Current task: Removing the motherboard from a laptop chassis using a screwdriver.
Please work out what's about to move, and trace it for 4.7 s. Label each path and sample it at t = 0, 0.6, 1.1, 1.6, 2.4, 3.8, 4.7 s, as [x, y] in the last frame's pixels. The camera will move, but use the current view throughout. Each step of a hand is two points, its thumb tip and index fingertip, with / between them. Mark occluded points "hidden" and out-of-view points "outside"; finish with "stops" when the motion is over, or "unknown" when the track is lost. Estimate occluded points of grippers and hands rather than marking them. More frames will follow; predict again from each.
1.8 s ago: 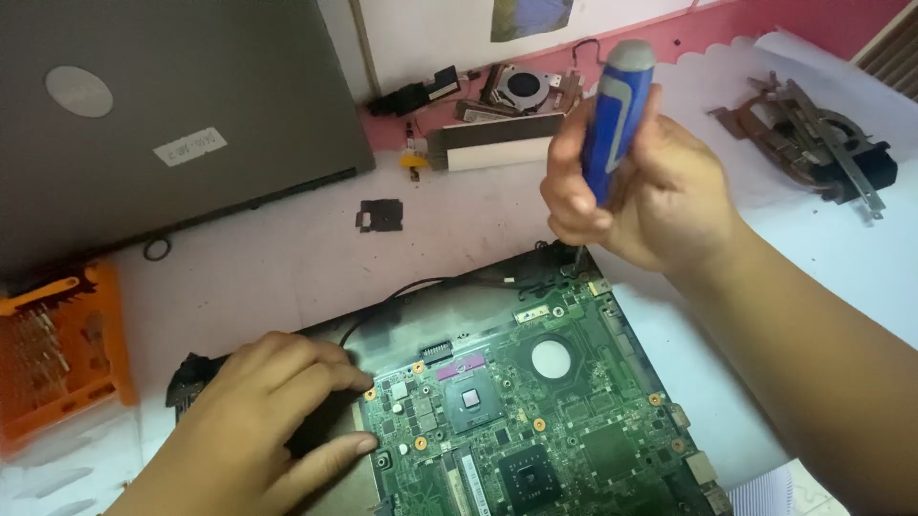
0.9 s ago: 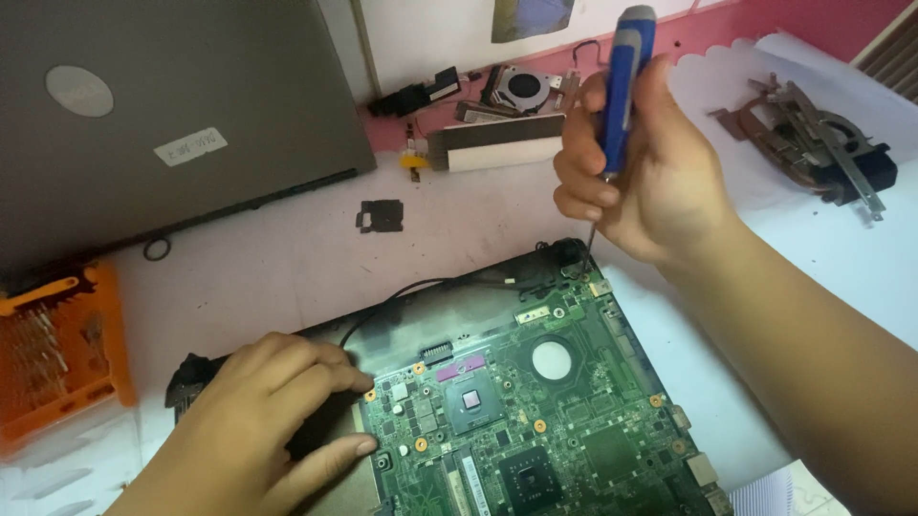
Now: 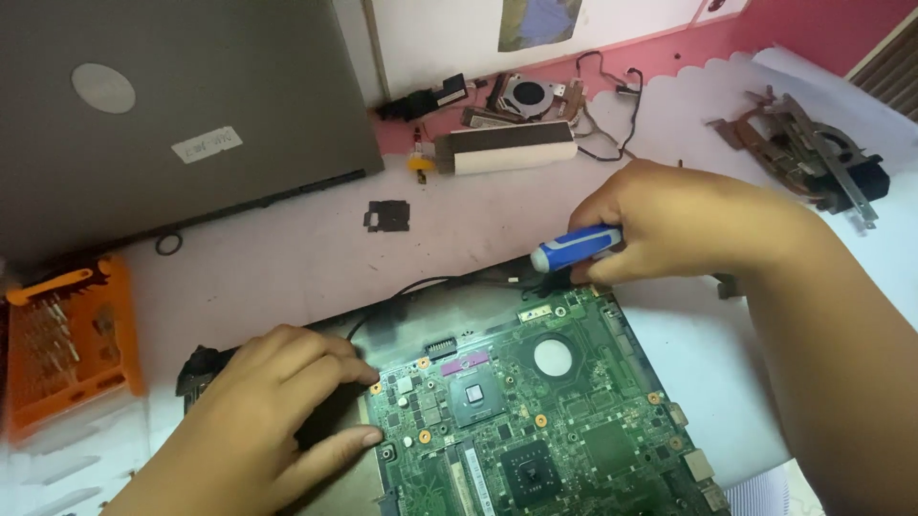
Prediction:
blue and grey screwdriver: [585, 245] [580, 253] [624, 129] [641, 128] [679, 195] [636, 152] [641, 141]
left hand: [375, 438]/[375, 380] [377, 437]/[377, 377] [379, 438]/[379, 377] [351, 381]/[338, 323] [295, 345]/[280, 346] [323, 355]/[312, 342] [321, 359]/[311, 343]
right hand: [592, 277]/[615, 276] [601, 280]/[623, 275] [628, 109]/[612, 98] [636, 100]/[726, 16] [709, 131]/[683, 161] [651, 126]/[677, 66] [731, 66]/[635, 82]

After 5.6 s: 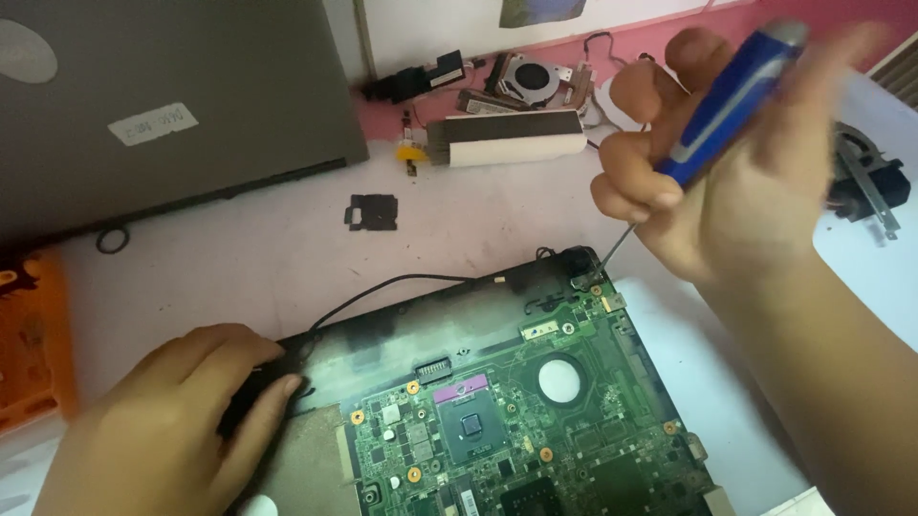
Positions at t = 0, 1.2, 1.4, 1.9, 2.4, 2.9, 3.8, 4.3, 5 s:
blue and grey screwdriver: [700, 140] [636, 153] [625, 145] [638, 125] [619, 138] [613, 138] [646, 184] [689, 161] [717, 152]
left hand: [289, 386]/[274, 362] [289, 386]/[274, 362] [288, 388]/[276, 361] [290, 387]/[279, 360] [292, 387]/[279, 358] [291, 386]/[279, 359] [297, 365]/[270, 356] [297, 353]/[274, 345] [289, 354]/[271, 350]
right hand: [863, 43]/[697, 63] [643, 137]/[628, 129] [624, 116]/[615, 114] [635, 75]/[634, 98] [620, 87]/[610, 115] [605, 90]/[614, 112] [636, 224]/[602, 188] [691, 192]/[634, 142] [710, 177]/[659, 136]

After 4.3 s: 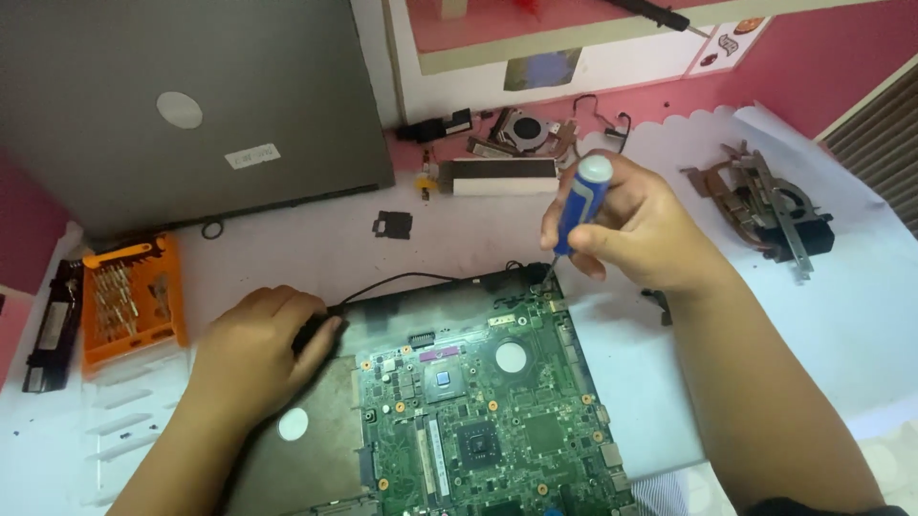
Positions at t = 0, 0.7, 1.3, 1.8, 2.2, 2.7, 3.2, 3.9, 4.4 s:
blue and grey screwdriver: [575, 218] [584, 215] [574, 196] [577, 187] [584, 184] [517, 210] [439, 285] [516, 201] [555, 193]
left hand: [335, 318]/[321, 311] [330, 317]/[319, 314] [328, 318]/[317, 313] [334, 323]/[316, 314] [333, 325]/[318, 315] [335, 337]/[314, 311] [351, 365]/[324, 334] [151, 445]/[139, 435] [150, 421]/[161, 394]
right hand: [568, 237]/[551, 202] [576, 230]/[556, 202] [584, 192]/[577, 139] [586, 161]/[598, 115] [596, 144]/[605, 115] [557, 184]/[569, 172] [481, 277]/[484, 248] [568, 172]/[561, 167] [603, 143]/[592, 142]

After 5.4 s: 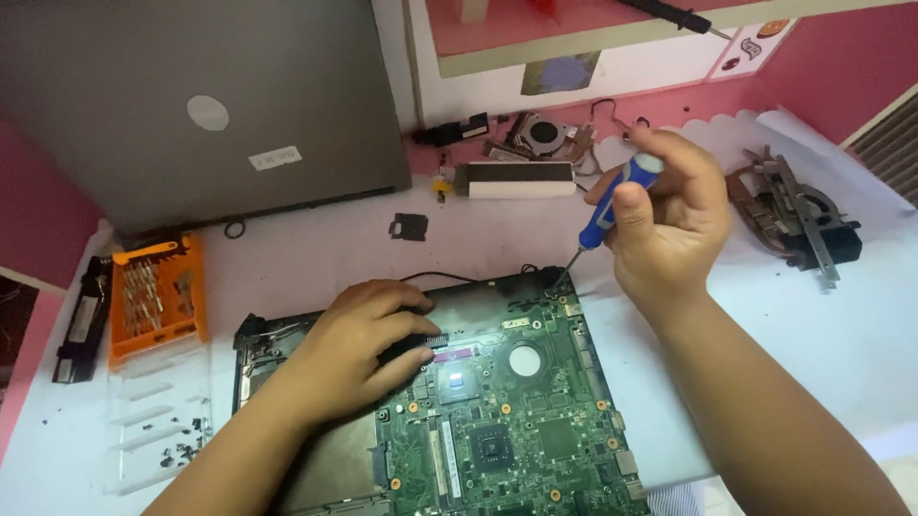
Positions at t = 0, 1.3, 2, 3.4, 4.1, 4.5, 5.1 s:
blue and grey screwdriver: [605, 218] [589, 222] [605, 225] [601, 203] [583, 203] [596, 197] [573, 194]
right hand: [624, 189]/[641, 142] [634, 195]/[596, 175] [696, 183]/[587, 184] [682, 173]/[583, 175] [642, 165]/[570, 183] [608, 172]/[581, 172] [613, 175]/[549, 178]

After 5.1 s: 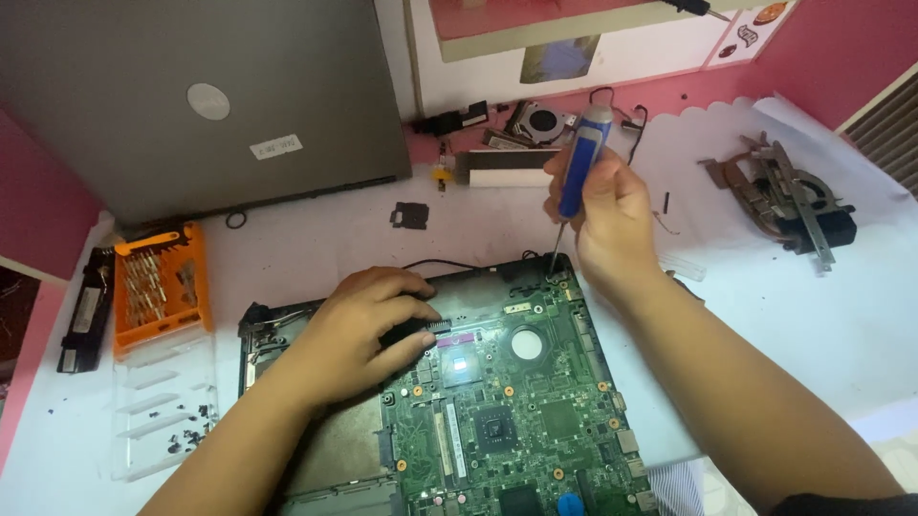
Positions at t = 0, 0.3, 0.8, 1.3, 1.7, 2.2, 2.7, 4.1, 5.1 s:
blue and grey screwdriver: [577, 179] [563, 173] [590, 175] [592, 176] [594, 175] [568, 178] [591, 168] [539, 220] [634, 154]
left hand: [431, 337]/[431, 323] [429, 338]/[431, 322] [429, 338]/[431, 322] [429, 339]/[431, 323] [429, 338]/[429, 323] [427, 340]/[431, 323] [426, 339]/[429, 323] [203, 384]/[199, 365] [378, 324]/[378, 317]
right hand: [616, 159]/[552, 165] [547, 187]/[583, 138] [607, 148]/[579, 141] [632, 147]/[558, 145] [613, 155]/[564, 141] [548, 189]/[542, 182] [589, 153]/[574, 169] [542, 205]/[521, 227] [615, 145]/[703, 83]

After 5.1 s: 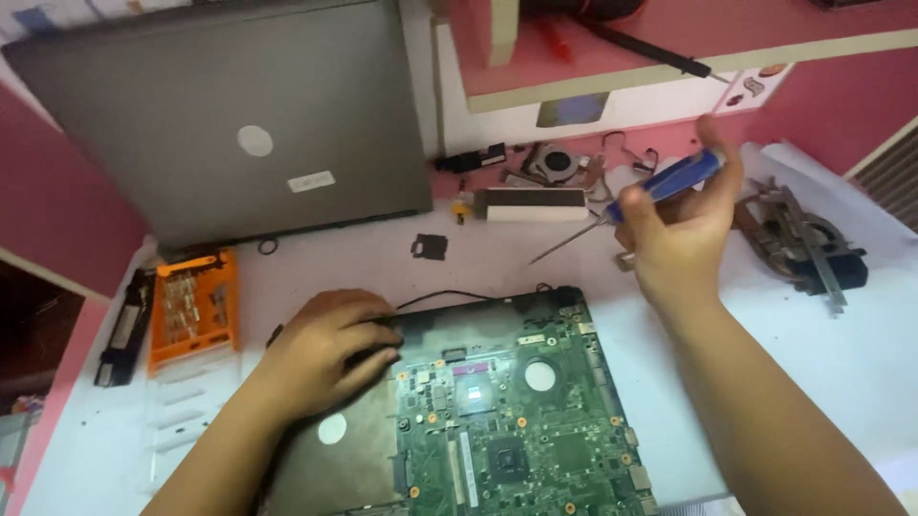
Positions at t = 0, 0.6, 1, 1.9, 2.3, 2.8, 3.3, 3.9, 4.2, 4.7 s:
blue and grey screwdriver: [638, 198] [639, 244] [640, 244] [616, 231] [617, 236] [616, 246] [622, 230] [612, 228] [623, 239] [627, 223]
right hand: [621, 190]/[702, 137] [628, 213]/[647, 187] [630, 215]/[651, 189] [622, 225]/[626, 209] [695, 203]/[612, 200] [672, 202]/[596, 232] [682, 187]/[616, 179] [645, 210]/[623, 202] [707, 213]/[616, 209] [703, 186]/[624, 194]

